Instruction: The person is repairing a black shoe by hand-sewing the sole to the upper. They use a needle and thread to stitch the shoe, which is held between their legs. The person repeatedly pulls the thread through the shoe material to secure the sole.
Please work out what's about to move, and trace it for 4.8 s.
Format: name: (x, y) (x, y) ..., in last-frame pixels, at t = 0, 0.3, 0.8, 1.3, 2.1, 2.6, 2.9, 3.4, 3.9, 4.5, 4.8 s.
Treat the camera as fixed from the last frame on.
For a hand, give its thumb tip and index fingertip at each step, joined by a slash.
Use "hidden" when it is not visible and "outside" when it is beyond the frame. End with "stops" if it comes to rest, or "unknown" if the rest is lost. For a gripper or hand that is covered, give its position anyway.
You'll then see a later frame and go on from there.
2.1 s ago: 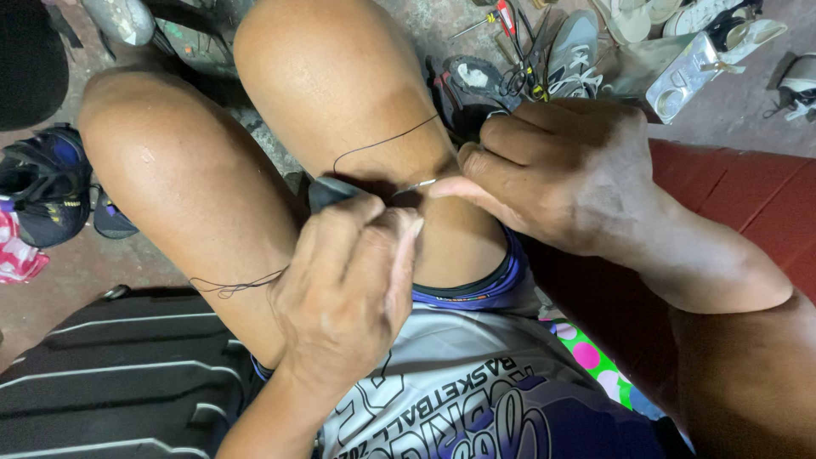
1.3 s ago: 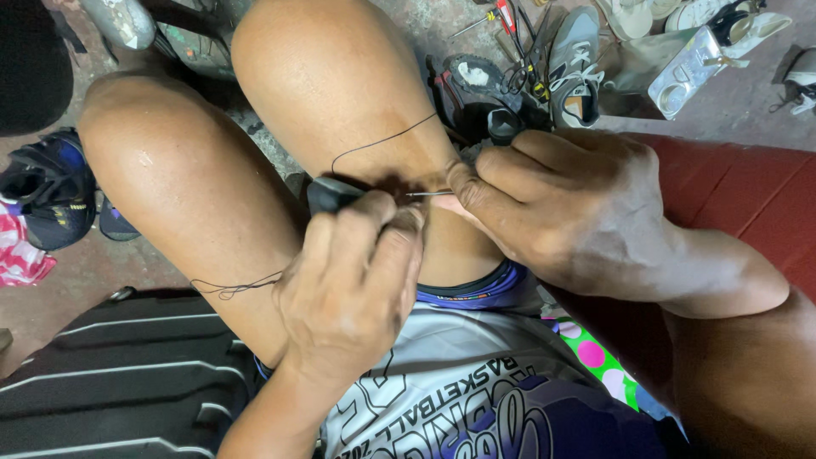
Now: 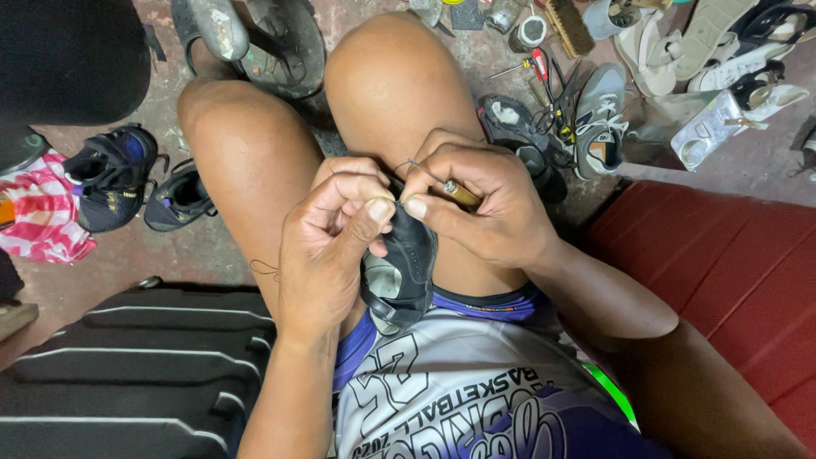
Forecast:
small black leather strap shoe: (402, 261) (401, 260) (401, 267) (395, 262) (423, 263) (418, 247) (419, 225) (399, 253) (384, 254) (372, 259) (370, 252)
sewing awl with wooden handle: (451, 189) (454, 178) (449, 223) (523, 214) (468, 227) (489, 218) (499, 214) (489, 194) (451, 199) (425, 203) (426, 200)
black thread: (396, 191) (402, 168) (409, 164) (453, 246) (442, 251) (448, 204) (453, 193) (447, 198) (279, 256) (318, 307) (309, 300)
left hand: (386, 207)/(387, 206) (375, 196)/(379, 197) (350, 254)/(349, 218) (449, 271)/(442, 185) (475, 260)/(452, 160) (467, 263)/(405, 145) (471, 245)/(393, 125) (353, 280)/(323, 214) (331, 287)/(335, 293) (282, 320)/(271, 353) (252, 316)/(239, 323)
right hand: (414, 205)/(417, 203) (428, 192)/(428, 191) (421, 236)/(406, 181) (481, 239)/(486, 227) (450, 243)/(457, 218) (726, 16)/(719, 27) (525, 201)/(509, 165) (459, 230)/(440, 164) (410, 245)/(385, 181) (383, 242)/(364, 184) (382, 243)/(364, 183)

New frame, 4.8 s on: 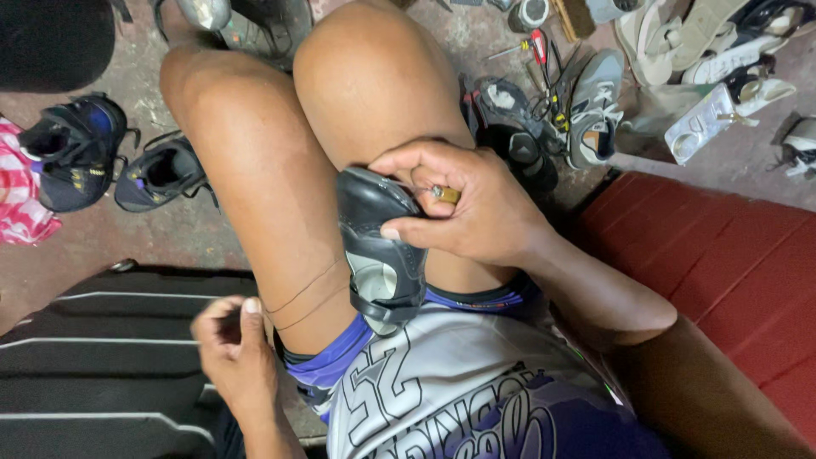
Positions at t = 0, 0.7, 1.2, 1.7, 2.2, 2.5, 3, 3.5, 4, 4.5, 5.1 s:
small black leather strap shoe: (381, 247) (400, 241) (383, 245) (381, 242) (381, 242) (381, 242) (402, 250) (389, 258) (382, 246) (393, 242) (388, 247)
sewing awl with wooden handle: (440, 194) (435, 199) (431, 202) (443, 175) (406, 155) (425, 194) (443, 179) (496, 191) (479, 219) (423, 213) (444, 207)
black thread: (303, 293) (272, 281) (296, 264) (281, 280) (274, 283) (438, 112) (280, 284) (410, 207) (448, 162) stops
left hand: (244, 311)/(230, 318) (357, 265)/(348, 294) (349, 281)/(339, 277) (363, 265)/(357, 281) (358, 282)/(351, 298) (320, 288)/(317, 280) (355, 253)/(328, 197) (342, 239)/(353, 192) (354, 222)/(362, 182) (367, 209)/(384, 173) (378, 222)/(383, 182)
right hand: (392, 238)/(375, 174) (404, 267)/(387, 163) (403, 243)/(397, 178) (402, 195)/(426, 201) (361, 153)/(395, 171) (409, 131)/(414, 159) (407, 176)/(386, 151) (453, 200)/(441, 194) (489, 224)/(469, 202) (435, 223)/(413, 201) (450, 218)/(428, 195)

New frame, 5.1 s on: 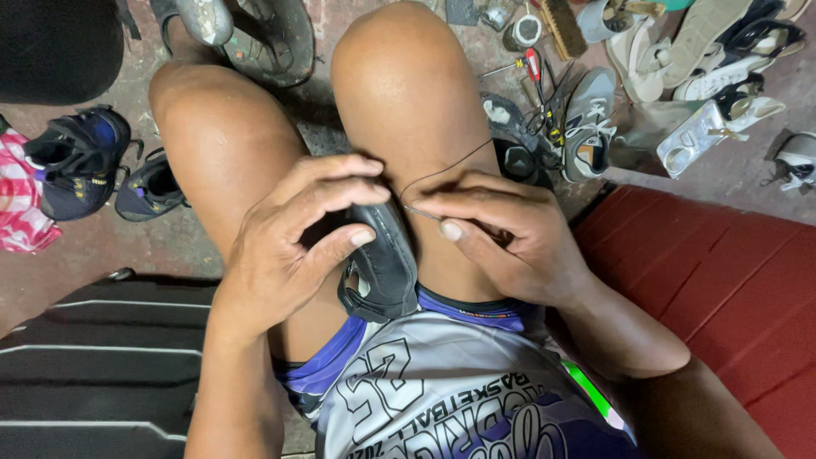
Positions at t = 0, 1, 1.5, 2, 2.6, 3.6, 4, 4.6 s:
small black leather strap shoe: (383, 258) (385, 252) (389, 251) (387, 249) (394, 251) (392, 258) (392, 258) (417, 253)
sewing awl with wooden handle: (440, 217) (406, 218) (411, 209) (408, 210) hidden (474, 215) (502, 215) (475, 218)
black thread: (440, 170) (440, 170) (440, 170) (440, 170) (440, 170) (350, 288) (264, 346) (292, 309)
left hand: (373, 232)/(379, 192) (380, 226)/(385, 203) (391, 221)/(394, 194) (388, 218)/(392, 189) (407, 228)/(402, 187) (337, 300)/(321, 270) (228, 352)/(258, 357) (395, 269)/(413, 268)
right hand: (446, 228)/(424, 205) (444, 237)/(411, 209) (466, 228)/(422, 201) (441, 218)/(414, 204) (473, 218)/(418, 197) (456, 224)/(443, 208) (482, 226)/(466, 208) (495, 228)/(477, 211)

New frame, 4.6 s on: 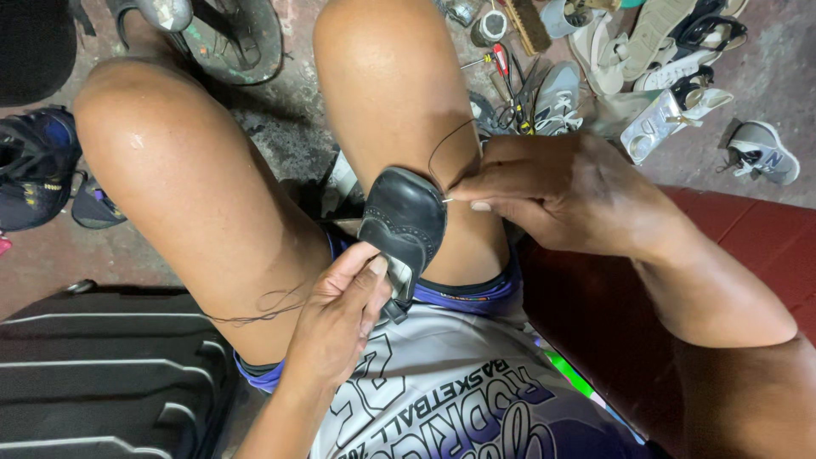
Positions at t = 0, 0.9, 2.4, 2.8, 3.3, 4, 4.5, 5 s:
small black leather strap shoe: (400, 236) (405, 241) (401, 239) (402, 245) (403, 247) (384, 239) (380, 242) (371, 232)
sewing awl with wooden handle: (456, 199) (442, 211) hidden hidden hidden hidden (439, 191) (429, 180)
black thread: (274, 310) (285, 310) (287, 306) (289, 307) (288, 306) (284, 307) (425, 183) (414, 180)
left hand: (379, 260)/(397, 259) (397, 263)/(421, 261) (386, 264)/(411, 256) (392, 269)/(416, 265) (395, 274)/(415, 267) (376, 262)/(396, 261) (355, 283)/(374, 265) (355, 266)/(357, 245)
right hand: (476, 207)/(458, 192) (473, 208)/(461, 205) (459, 214)/(446, 208) (460, 215)/(464, 216) (471, 213)/(461, 219) (458, 222)/(430, 200) (430, 216)/(489, 177) (419, 206)/(476, 166)

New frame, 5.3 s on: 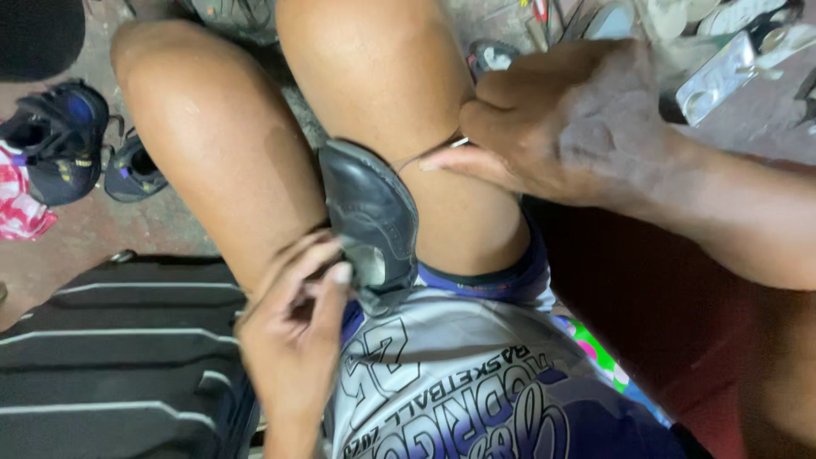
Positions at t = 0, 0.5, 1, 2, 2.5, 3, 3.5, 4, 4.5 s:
small black leather strap shoe: (371, 223) (371, 223) (416, 274) (388, 224) (405, 262) (397, 234) (393, 253) (387, 250) (397, 251)
sewing awl with wooden handle: (456, 143) (452, 163) (484, 152) (485, 154) (474, 168) (467, 172) (468, 139) (455, 159) (458, 136)
black thread: (414, 158) (419, 168) (454, 148) (444, 153) (451, 143) (449, 154) (404, 176) (376, 152) (388, 130)
left hand: (336, 271)/(323, 244) (372, 222)/(334, 184) (441, 178)/(438, 162) (428, 183)/(422, 166) (439, 179)/(431, 170) (432, 196)/(428, 167) (386, 187)/(386, 163) (351, 167)/(360, 147) (389, 159)/(384, 142)
right hand: (438, 171)/(511, 131) (479, 165)/(558, 127) (470, 180)/(552, 140) (468, 184)/(539, 139) (468, 196)/(525, 144) (463, 208)/(509, 157) (425, 206)/(418, 166) (401, 172)/(399, 163) (398, 143)/(395, 131)

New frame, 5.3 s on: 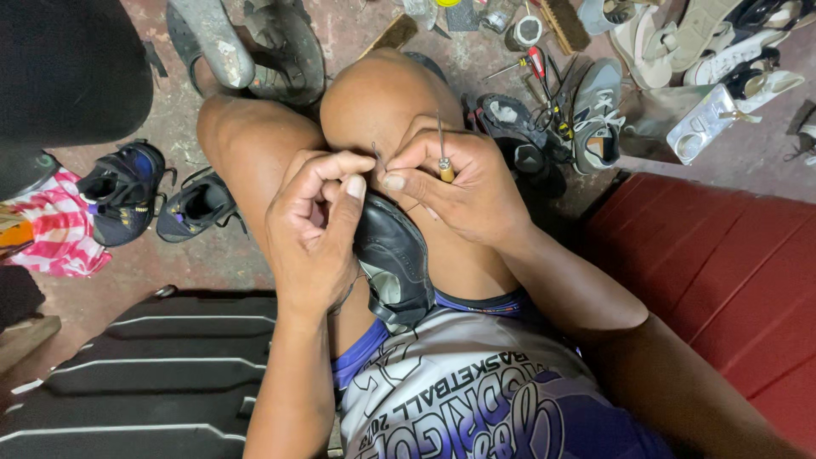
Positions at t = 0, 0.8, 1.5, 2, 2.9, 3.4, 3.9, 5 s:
sewing awl with wooden handle: (445, 164) (431, 177) (428, 177) (427, 175) (428, 175) (434, 172) (444, 164) (441, 168)
black thread: (376, 163) (372, 185) (370, 185) (367, 182) (370, 185) (368, 181) (385, 181) (388, 176)
left hand: (364, 180)/(369, 168) (360, 187)/(361, 183) (361, 189)/(357, 189) (354, 174)/(354, 165) (358, 176)/(356, 169) (351, 177)/(349, 174) (351, 178)/(346, 166) (365, 190)/(360, 191)
right hand: (389, 177)/(392, 177) (378, 194)/(384, 188) (375, 200)/(383, 194) (376, 200)/(384, 194) (377, 198)/(385, 194) (382, 195)/(384, 193) (394, 172)/(396, 170) (394, 164)/(408, 170)

